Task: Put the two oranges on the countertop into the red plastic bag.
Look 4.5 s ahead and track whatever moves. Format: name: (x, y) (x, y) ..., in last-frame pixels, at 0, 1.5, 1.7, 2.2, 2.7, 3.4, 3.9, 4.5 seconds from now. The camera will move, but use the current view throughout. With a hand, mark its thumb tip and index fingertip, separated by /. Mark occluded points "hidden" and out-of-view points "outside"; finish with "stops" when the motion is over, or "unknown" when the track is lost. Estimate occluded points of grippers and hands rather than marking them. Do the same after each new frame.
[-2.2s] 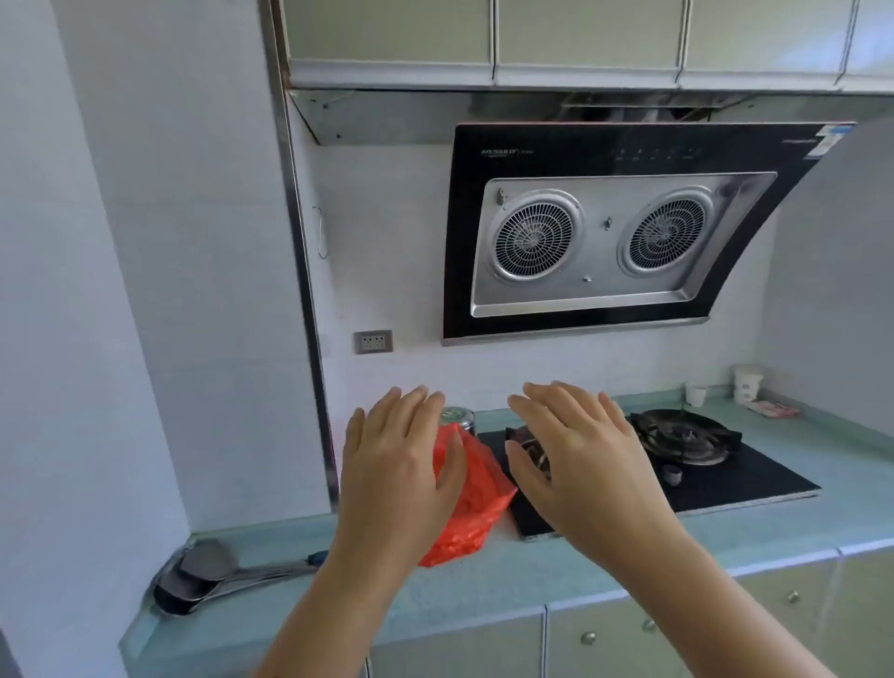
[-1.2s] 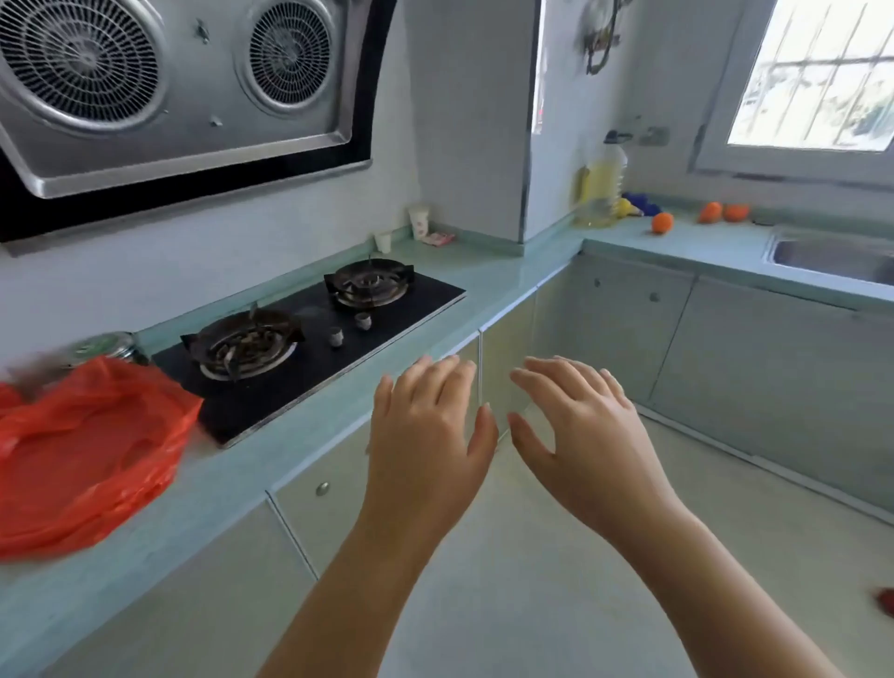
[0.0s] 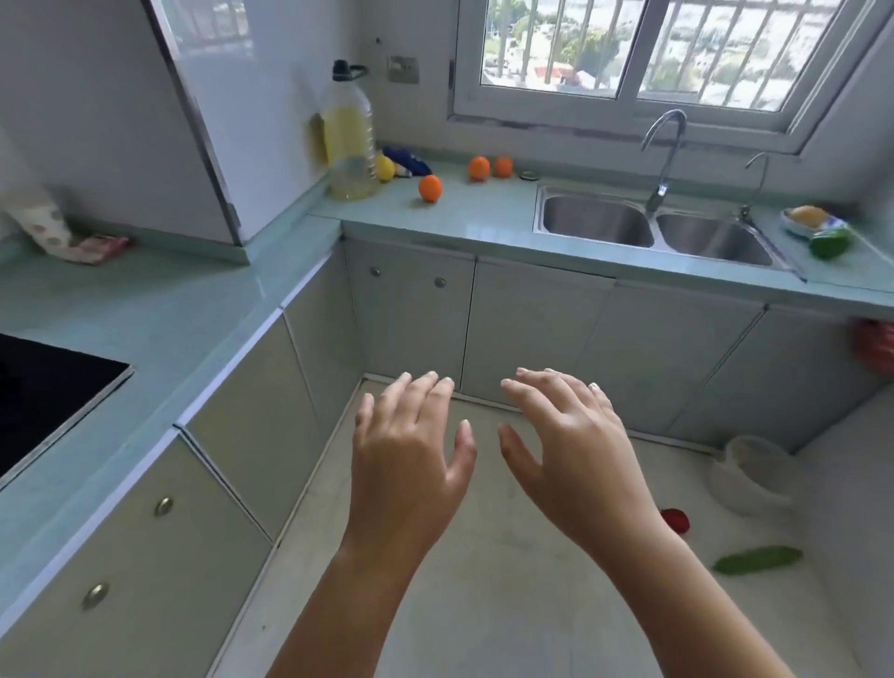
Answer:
orange: (430, 187) (430, 187) (430, 187) (430, 187) (432, 187) (442, 175) (441, 167) (414, 153)
orange: (479, 169) (479, 169) (479, 169) (479, 169) (479, 169) (479, 173) (469, 176) (438, 157)
left hand: (462, 422)/(445, 385) (460, 175)/(455, 173) (444, 173)/(438, 172) (447, 167)/(439, 159) (442, 192)/(427, 179) (450, 177)/(435, 166) (450, 169)/(433, 159) (426, 150)/(402, 146)
right hand: (507, 421)/(510, 390) (491, 170)/(493, 165) (474, 166)/(477, 165) (476, 159)/(478, 155) (477, 163)/(479, 159) (475, 155)/(485, 155) (462, 165)/(472, 158) (432, 153)/(437, 134)

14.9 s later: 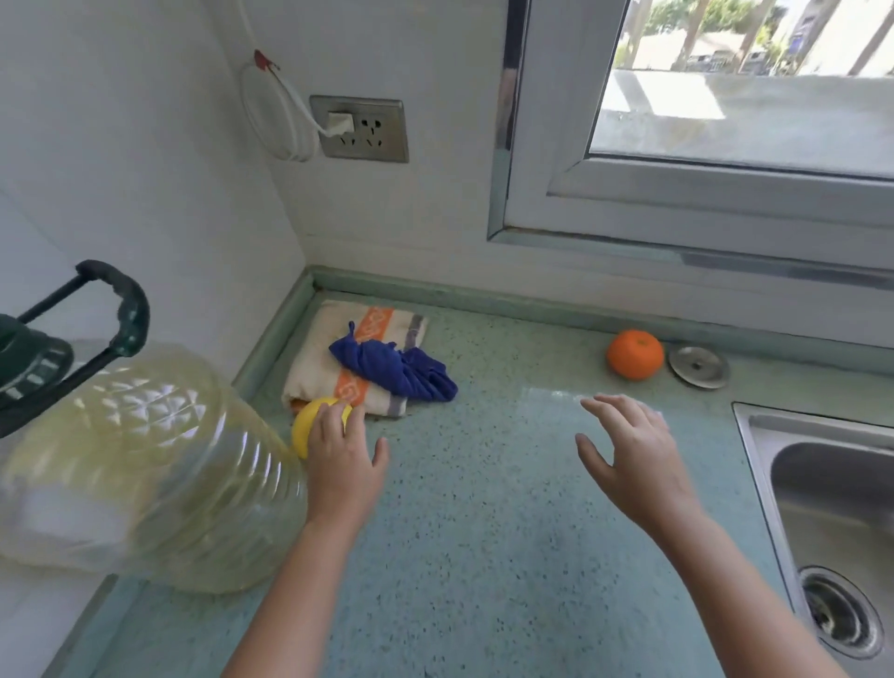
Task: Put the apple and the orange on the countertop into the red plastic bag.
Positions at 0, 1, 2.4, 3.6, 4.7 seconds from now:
slightly flattened orange: (636, 355) (634, 354) (576, 447) hidden hidden
yellow apple: (320, 428) (333, 414) (477, 462) hidden hidden
left hand: (378, 449)/(355, 418) (354, 448)/(334, 407) (500, 475)/(459, 426) unknown
right hand: (581, 443)/(587, 408) (614, 367)/(637, 329) (552, 468)/(575, 414) unknown

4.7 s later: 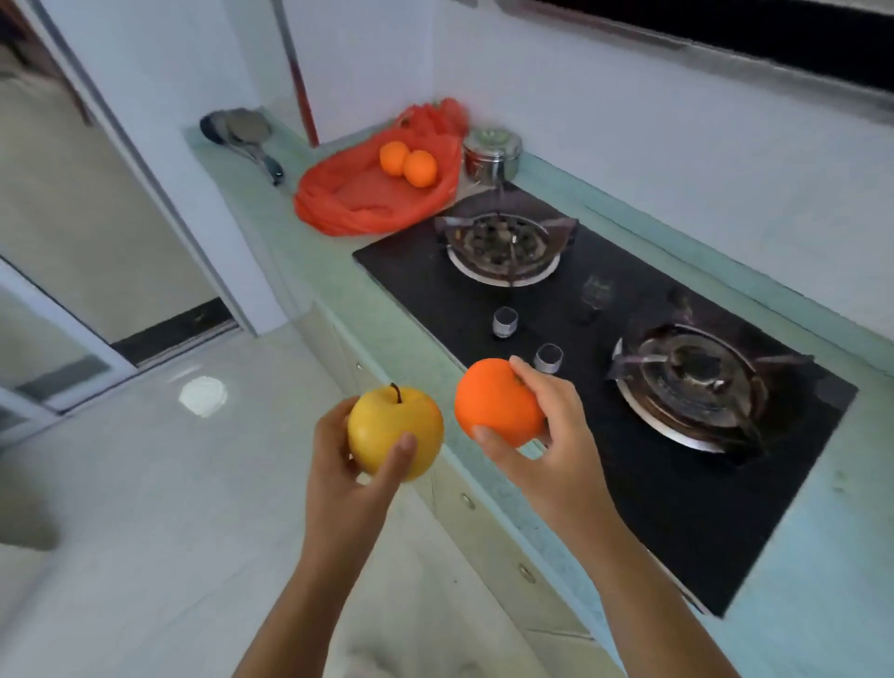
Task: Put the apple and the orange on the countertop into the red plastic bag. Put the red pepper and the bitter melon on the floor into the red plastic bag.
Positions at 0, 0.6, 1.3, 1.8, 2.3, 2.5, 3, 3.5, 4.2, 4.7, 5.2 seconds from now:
slightly flattened orange: (499, 403) (200, 229) (298, 153) (374, 160) (390, 173) (393, 176) (400, 183) (395, 178) (394, 179) (394, 179) hidden
yellow apple: (395, 432) (130, 269) (219, 156) (311, 138) (352, 150) (361, 155) (370, 151) (368, 161) (363, 160) (363, 160) hidden
left hand: (411, 444)/(369, 399) (141, 272)/(102, 245) (222, 154)/(211, 142) (313, 132)/(309, 127) (351, 148)/(354, 143) (361, 160)/(365, 143) (367, 153)/(372, 142) (369, 168)/(374, 146) (354, 156)/(372, 151) (302, 221)/(332, 223) (20, 477)/(58, 509)
right hand: (478, 431)/(508, 355) (159, 237)/(200, 192) (272, 157)/(299, 124) (351, 153)/(383, 135) (371, 165)/(402, 155) (374, 169)/(405, 159) (381, 176)/(412, 167) (377, 173)/(408, 164) (354, 179)/(376, 170) (284, 243)/(313, 257) outside

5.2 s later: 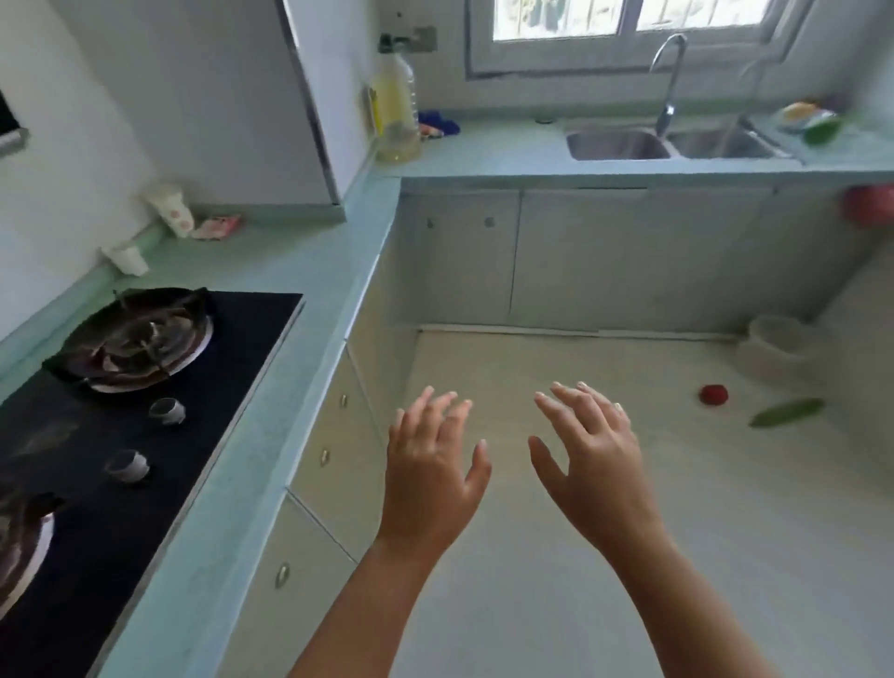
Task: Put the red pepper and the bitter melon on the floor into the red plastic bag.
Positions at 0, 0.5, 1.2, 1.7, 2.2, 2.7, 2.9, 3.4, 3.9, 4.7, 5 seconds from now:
green bitter melon: (788, 412) (788, 412) (788, 412) (788, 412) (788, 412) (788, 412) (788, 412) (788, 412) (788, 412) (801, 421) (803, 424)
left hand: (478, 437)/(466, 406) (639, 369)/(633, 351) (711, 265)/(710, 256) (862, 211)/(854, 207) (878, 210)/(870, 210) (858, 204)/(846, 207) (839, 226)/(824, 229) (765, 332)/(762, 324) (735, 377)/(733, 367) (732, 402)/(720, 389) (733, 402)/(723, 388)
right hand: (535, 436)/(541, 399) (705, 375)/(712, 361) (774, 269)/(784, 268) outside outside outside (885, 237)/(879, 239) (816, 356)/(813, 349) (784, 409)/(778, 398) (781, 423)/(780, 415) (780, 421)/(777, 414)

